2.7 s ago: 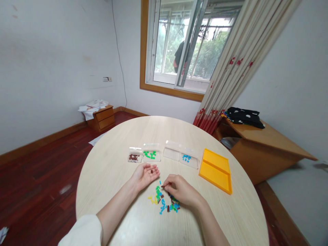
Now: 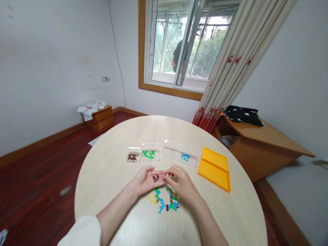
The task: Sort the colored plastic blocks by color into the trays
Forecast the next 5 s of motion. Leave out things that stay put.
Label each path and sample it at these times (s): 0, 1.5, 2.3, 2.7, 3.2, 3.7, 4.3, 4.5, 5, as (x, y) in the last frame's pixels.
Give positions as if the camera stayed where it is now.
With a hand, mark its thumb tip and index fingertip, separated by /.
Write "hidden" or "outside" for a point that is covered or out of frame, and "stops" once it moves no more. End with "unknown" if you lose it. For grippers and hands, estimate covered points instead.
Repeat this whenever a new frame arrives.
bunch of brown plastic blocks: (155, 177) (149, 172) (148, 171) (148, 172) (149, 172) (153, 175) (152, 175) (147, 172) (147, 172)
left hand: (156, 168)/(162, 169) (152, 167)/(150, 166) (151, 167)/(149, 166) (151, 167)/(149, 166) (152, 167)/(150, 166) (153, 167)/(159, 167) (155, 169)/(154, 168) (152, 166)/(149, 168) (151, 167)/(149, 168)
right hand: (165, 176)/(164, 177) (175, 191)/(170, 194) (169, 190)/(165, 192) (170, 192)/(165, 193) (168, 192)/(164, 194) (169, 179)/(168, 182) (165, 181)/(162, 182) (162, 198)/(159, 201) (162, 199)/(159, 202)

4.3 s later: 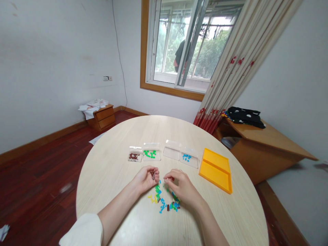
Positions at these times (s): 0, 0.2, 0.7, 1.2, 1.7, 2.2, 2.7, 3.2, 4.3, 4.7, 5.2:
bunch of brown plastic blocks: (153, 175) (148, 172) (148, 171) (155, 177) (150, 175) (149, 173) (158, 181) (151, 174) (150, 173) (153, 176) (152, 177)
left hand: (156, 169)/(155, 168) (153, 166)/(150, 167) (152, 166)/(150, 167) (156, 170)/(159, 169) (155, 170)/(151, 170) (153, 168)/(149, 169) (159, 171)/(164, 174) (156, 169)/(153, 169) (153, 168)/(152, 166) (156, 169)/(161, 169) (158, 171)/(157, 171)
right hand: (166, 181)/(163, 182) (162, 198)/(160, 201) (162, 199)/(160, 201) (164, 178)/(163, 180) (168, 203)/(167, 200) (170, 212)/(169, 207) (166, 179)/(167, 181) (176, 200)/(172, 200) (172, 194)/(168, 195) (170, 184)/(168, 186) (176, 193)/(173, 193)

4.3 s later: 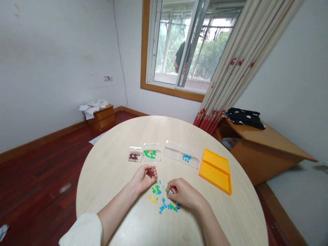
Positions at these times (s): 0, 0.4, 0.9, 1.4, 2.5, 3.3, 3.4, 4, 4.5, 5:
bunch of brown plastic blocks: (150, 174) (153, 176) (152, 177) (149, 174) (146, 170) (128, 154) (129, 154) (135, 156) stops
left hand: (153, 168)/(152, 166) (156, 169)/(161, 170) (158, 172)/(157, 172) (155, 169)/(151, 170) (151, 164)/(148, 165) (124, 148)/(124, 149) (124, 148)/(125, 149) (126, 147)/(126, 144) (124, 149)/(123, 147) (140, 154)/(138, 158)
right hand: (172, 195)/(168, 196) (170, 185)/(168, 186) (176, 193)/(173, 194) (182, 207)/(177, 209) (169, 175)/(167, 176) (166, 180)/(163, 181) (165, 180)/(164, 181) (165, 181)/(163, 182) (167, 180)/(163, 182) (157, 189)/(155, 188)

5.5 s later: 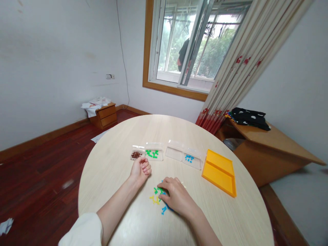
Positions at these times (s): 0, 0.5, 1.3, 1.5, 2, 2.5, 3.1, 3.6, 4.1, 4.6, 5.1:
bunch of green plastic blocks: (159, 191) (159, 190) (161, 179) (156, 177) (151, 172) (151, 172) (160, 179) (153, 172) (152, 172) (153, 172) (161, 181)
left hand: (147, 158)/(144, 161) (149, 161)/(145, 163) (162, 170)/(168, 174) (158, 169)/(160, 168) (153, 165)/(150, 166) (153, 166)/(150, 166) (161, 171)/(164, 172) (155, 168)/(153, 167) (155, 168)/(153, 167) (156, 168)/(155, 167) (162, 171)/(166, 173)
right hand: (160, 193)/(157, 190) (163, 187)/(159, 192) (168, 174)/(163, 174) (170, 173)/(166, 173) (165, 189)/(161, 189) (166, 186)/(162, 187) (167, 177)/(162, 177) (168, 189)/(165, 192) (169, 190)/(165, 191) (170, 186)/(165, 188) (168, 176)/(164, 176)

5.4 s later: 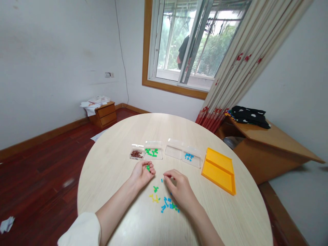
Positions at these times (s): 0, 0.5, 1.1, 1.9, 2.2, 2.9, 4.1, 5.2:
bunch of green plastic blocks: (148, 168) (146, 167) (146, 168) (146, 168) (146, 167) (147, 168) (160, 178) (156, 173)
left hand: (151, 163)/(149, 162) (149, 162)/(146, 161) (149, 162)/(147, 162) (149, 163)/(147, 162) (149, 163)/(146, 162) (150, 163)/(147, 162) (161, 171)/(166, 169) (154, 163)/(163, 166)
right hand: (166, 177)/(162, 178) (158, 189)/(152, 191) (162, 186)/(156, 188) (160, 186)/(156, 188) (159, 185)/(156, 190) (165, 185)/(160, 187) (171, 174)/(168, 173) (171, 173)/(168, 175)

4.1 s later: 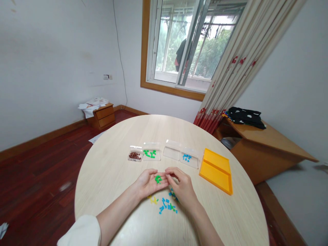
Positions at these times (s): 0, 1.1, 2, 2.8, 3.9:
bunch of green plastic blocks: (158, 179) (154, 174) (148, 170) (148, 159) (150, 154)
left hand: (159, 172)/(164, 170) (152, 164)/(161, 167) (147, 164)/(152, 162) (143, 153)/(152, 151) (142, 147)/(138, 151)
right hand: (169, 174)/(165, 174) (169, 174)/(166, 176) (165, 180)/(163, 184) (167, 173)/(162, 173) (165, 175)/(162, 178)

